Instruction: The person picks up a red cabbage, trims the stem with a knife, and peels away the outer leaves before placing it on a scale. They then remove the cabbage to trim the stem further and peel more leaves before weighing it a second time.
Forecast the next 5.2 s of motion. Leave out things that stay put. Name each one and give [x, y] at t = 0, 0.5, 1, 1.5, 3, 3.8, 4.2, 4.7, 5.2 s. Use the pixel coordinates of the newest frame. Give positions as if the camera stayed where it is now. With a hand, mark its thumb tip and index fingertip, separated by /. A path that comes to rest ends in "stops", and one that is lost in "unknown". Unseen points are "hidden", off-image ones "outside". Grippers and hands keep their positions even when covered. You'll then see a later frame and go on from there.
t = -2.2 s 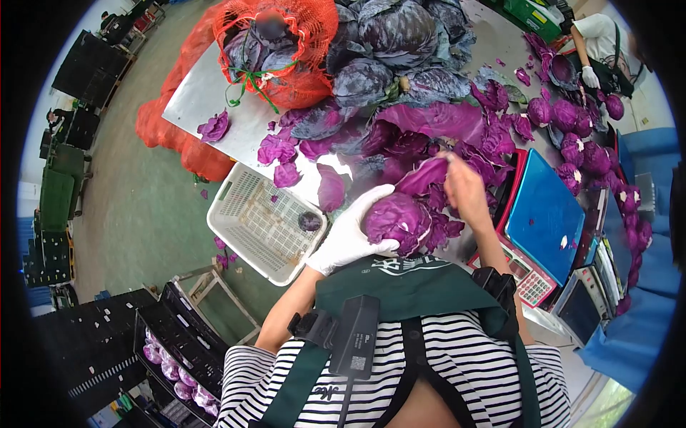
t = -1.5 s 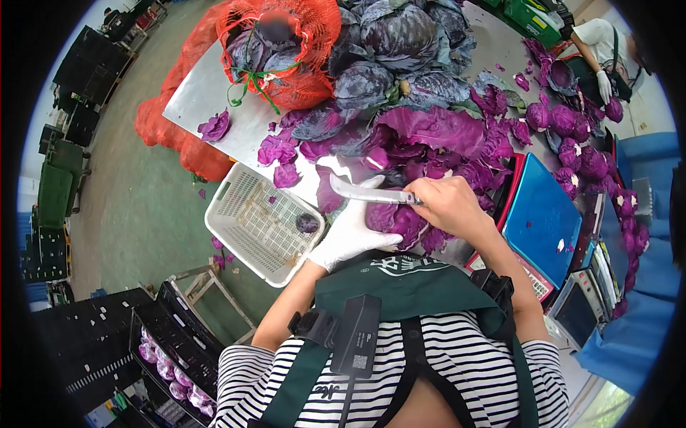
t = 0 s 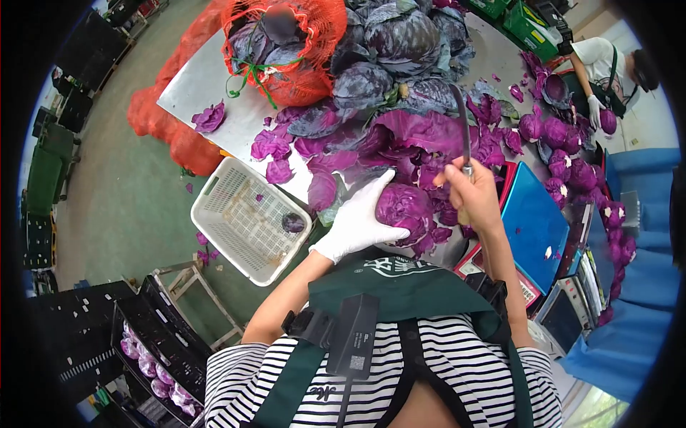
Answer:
red cabbage: [404, 213] [405, 214] [405, 216] [405, 223] [375, 180] [358, 158] [337, 152] [356, 154] [432, 170]
curved knife with wooden handle: [466, 144] [396, 207] [389, 211] [475, 141] [409, 151] [428, 154] [429, 150] [437, 155] [489, 169]
left hand: [401, 235]/[390, 177] [402, 239]/[392, 176] [407, 245]/[399, 182] [402, 247]/[399, 184] [387, 227]/[348, 146] [368, 213]/[308, 127] [311, 179]/[305, 144] [351, 195]/[310, 124] [430, 219]/[393, 122]
right hand: [448, 168]/[446, 168] [417, 225]/[418, 205] [410, 234]/[410, 209] [453, 157]/[456, 161] [417, 180]/[426, 164] [397, 197]/[404, 159] [404, 187]/[409, 173] [429, 176]/[416, 143] [462, 196]/[463, 159]

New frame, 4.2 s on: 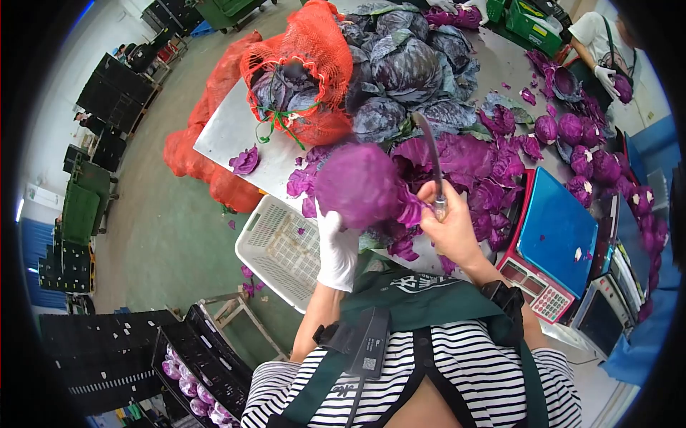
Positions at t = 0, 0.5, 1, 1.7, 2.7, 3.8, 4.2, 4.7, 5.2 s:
red cabbage: [357, 186] [371, 187] [439, 192] [571, 230] [562, 245] [565, 238] [526, 194] [447, 181] [425, 186]
curved knife with wooden handle: [436, 173] [443, 177] [495, 182] [593, 251] [591, 254] [586, 256] [569, 207] [502, 175] [482, 179]
left hand: [335, 212]/[330, 182] [366, 223]/[330, 164] [439, 236]/[400, 154] [555, 254]/[567, 190] [550, 236]/[565, 185] [550, 238]/[559, 204] [517, 221]/[496, 162] [442, 210]/[404, 146] [434, 215]/[383, 156]
right hand: [418, 210]/[421, 198] [435, 198]/[426, 168] [469, 212]/[471, 177] [582, 249]/[582, 240] [577, 254]/[587, 245] [577, 252]/[569, 249] [557, 215]/[543, 206] [480, 200]/[477, 170] [457, 211]/[461, 171]

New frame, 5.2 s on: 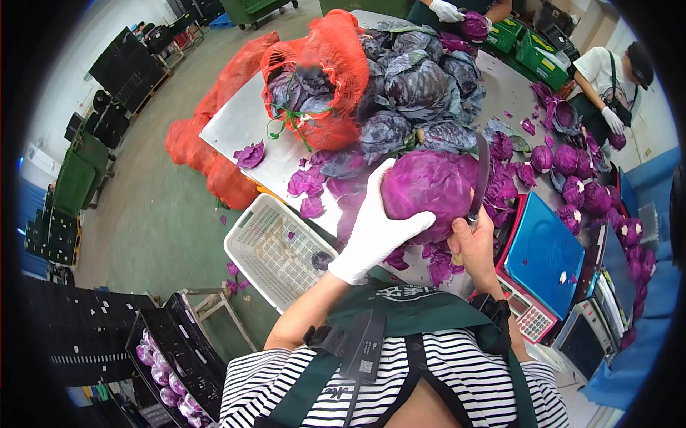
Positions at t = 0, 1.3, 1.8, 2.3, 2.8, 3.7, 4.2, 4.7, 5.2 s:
red cabbage: [427, 194] [406, 213] [396, 217] [389, 224] [390, 221] [386, 237] [370, 215] [378, 212] [355, 189]
curved knife with wooden handle: [479, 193] [453, 203] [428, 230] [401, 232] [396, 229] [393, 200] [462, 152] [413, 180] [437, 166]
left hand: [433, 220]/[391, 162] [363, 186]/[385, 184] [405, 237]/[377, 192] [400, 250]/[367, 200] [401, 248]/[370, 200] [385, 240]/[357, 202] [378, 241]/[351, 182] [384, 246]/[358, 180] [336, 206]/[316, 163]
right hand: [454, 218]/[459, 184] [441, 209]/[429, 206] [436, 234]/[419, 236] [412, 250]/[419, 215] [407, 246]/[415, 210] [408, 217]/[407, 199] [464, 168]/[460, 156] [412, 213]/[414, 192] [434, 191]/[449, 160]

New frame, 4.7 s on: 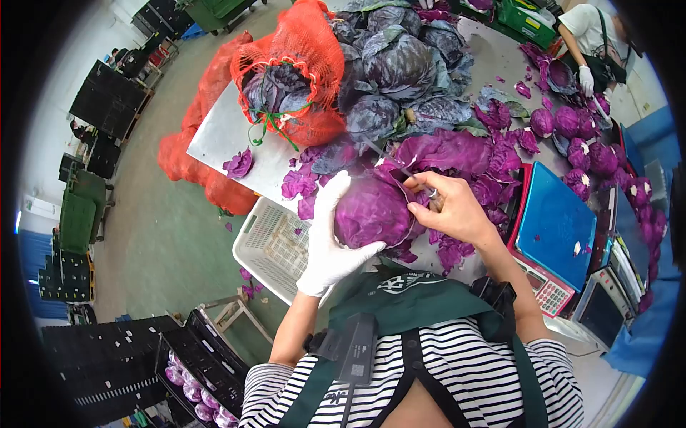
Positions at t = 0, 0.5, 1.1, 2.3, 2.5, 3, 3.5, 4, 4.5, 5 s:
red cabbage: [373, 212] [343, 193] [346, 205] [348, 189] [352, 191] [349, 185] [356, 185] [302, 173] [340, 191] [343, 189]
curved knife with wooden handle: [405, 171] [430, 151] [422, 161] [406, 159] [413, 159] [413, 161] [405, 167] [429, 167] [393, 145] [459, 149]
left hand: [384, 246]/[345, 181] [322, 220]/[299, 169] [318, 222]/[310, 182] [369, 222]/[307, 158] [377, 230]/[307, 159] [373, 215]/[302, 157] [375, 215]/[309, 160] [287, 184]/[267, 165] [328, 201]/[304, 168] [345, 215]/[296, 166]
right hand: [409, 208]/[409, 184] [430, 180]/[442, 144] [404, 218]/[407, 193] [392, 203]/[404, 176] [399, 203]/[404, 179] [395, 196]/[401, 183] [390, 204]/[388, 181] [417, 207]/[412, 188] [390, 185]/[389, 163] [424, 186]/[425, 179]

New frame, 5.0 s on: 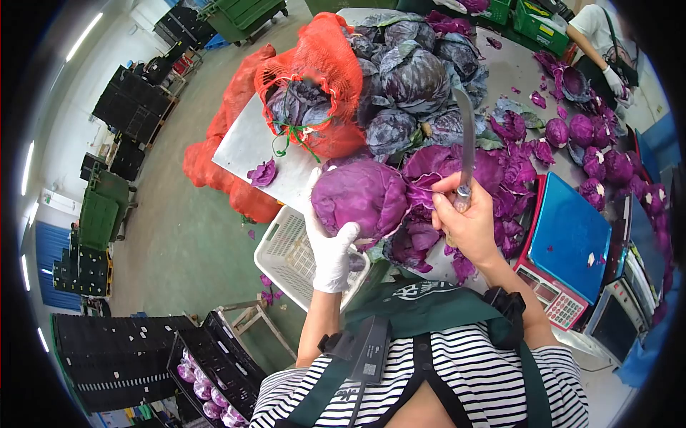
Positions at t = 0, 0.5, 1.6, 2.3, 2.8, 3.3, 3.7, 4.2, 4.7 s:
red cabbage: [359, 199] [362, 198] [366, 198] [370, 183] [333, 190] [391, 216] [397, 260] [413, 275] [410, 275]
curved knife with wooden handle: [467, 160] [480, 170] [397, 174] [422, 207] [424, 171] [415, 179] [410, 239] [470, 196] [439, 231]
left hand: [359, 223]/[316, 177] [370, 219]/[319, 173] [361, 206]/[322, 182] [360, 192]/[344, 175] [309, 196]/[315, 181] [352, 198]/[377, 194] [376, 232]/[393, 238] [402, 249]/[413, 262] [399, 301]/[402, 239]
right hand: [434, 196]/[435, 190] [441, 202]/[443, 195] [392, 215]/[402, 181] [406, 218]/[418, 176] [408, 204]/[411, 185] [413, 207]/[406, 184] [424, 263]/[421, 254] [450, 214]/[456, 166] [429, 270]/[433, 238]

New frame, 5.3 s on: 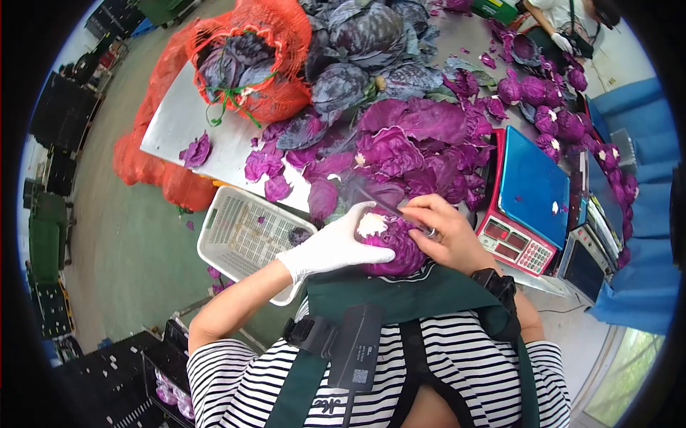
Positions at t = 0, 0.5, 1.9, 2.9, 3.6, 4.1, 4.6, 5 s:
red cabbage: [391, 242] [408, 240] [596, 133] hidden hidden hidden hidden hidden
curved knife with wooden handle: [401, 215] [427, 225] [564, 288] [552, 237] [504, 118] [459, 134] [402, 196] [397, 193]
red cabbage: outside outside outside [467, 115] [459, 131] [409, 172] [386, 186] [385, 180]
left hand: [389, 257]/[373, 207] [407, 248]/[396, 206] [602, 142]/[596, 114] [483, 112]/[468, 82] [472, 169]/[434, 61] [434, 219]/[403, 141] [398, 219]/[361, 168] [399, 217]/[360, 166]
right hand: [412, 234]/[403, 212] [424, 238]/[433, 228] [559, 292]/[551, 290] [544, 246]/[535, 244] [517, 141]/[480, 135] [470, 142]/[436, 153] [416, 216]/[421, 174] [412, 212]/[417, 169]

